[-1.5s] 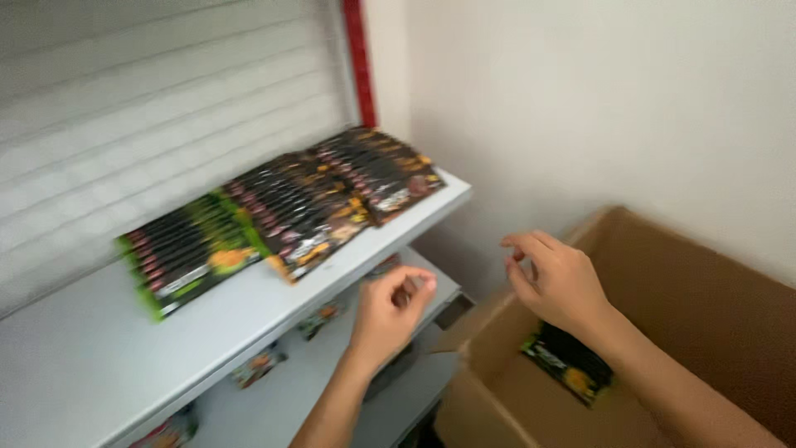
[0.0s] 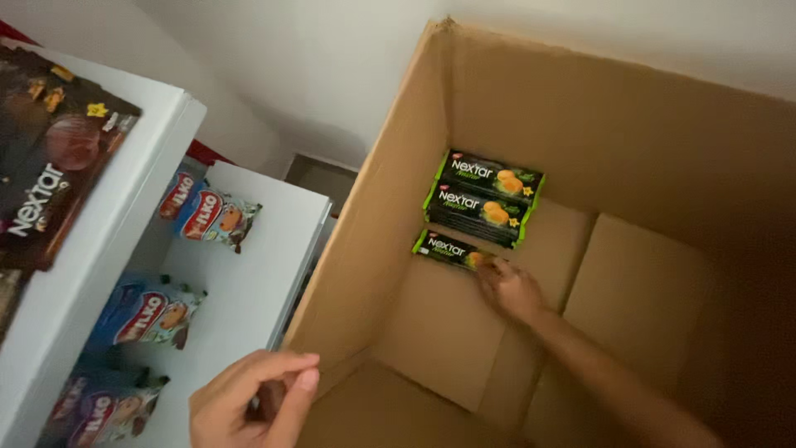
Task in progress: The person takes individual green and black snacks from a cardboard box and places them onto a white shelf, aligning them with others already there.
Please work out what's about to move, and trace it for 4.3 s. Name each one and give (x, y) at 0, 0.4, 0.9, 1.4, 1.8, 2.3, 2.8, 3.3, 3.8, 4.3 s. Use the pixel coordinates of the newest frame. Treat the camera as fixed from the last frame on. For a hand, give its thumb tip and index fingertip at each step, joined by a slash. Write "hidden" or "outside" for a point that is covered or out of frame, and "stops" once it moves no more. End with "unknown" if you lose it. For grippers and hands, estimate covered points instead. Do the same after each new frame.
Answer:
green and black Nextar snack pack: (453, 251) (466, 248) (428, 215) (261, 302) (84, 342) outside outside outside outside outside
left hand: (308, 364)/(319, 364) (312, 382)/(321, 377) (298, 381)/(252, 289) (117, 384)/(9, 301) outside unknown
right hand: (483, 281)/(475, 266) (501, 291)/(496, 275) (504, 253)/(496, 250) (429, 317)/(518, 225) (250, 366)/(214, 313) unknown

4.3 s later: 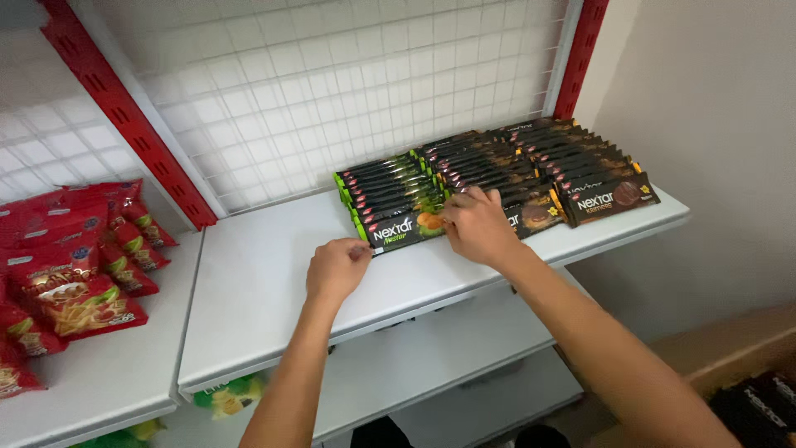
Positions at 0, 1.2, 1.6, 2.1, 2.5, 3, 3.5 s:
left hand: (366, 252)/(367, 248) outside (778, 411)/(784, 408) unknown
right hand: (449, 227)/(451, 227) outside outside outside outside outside outside

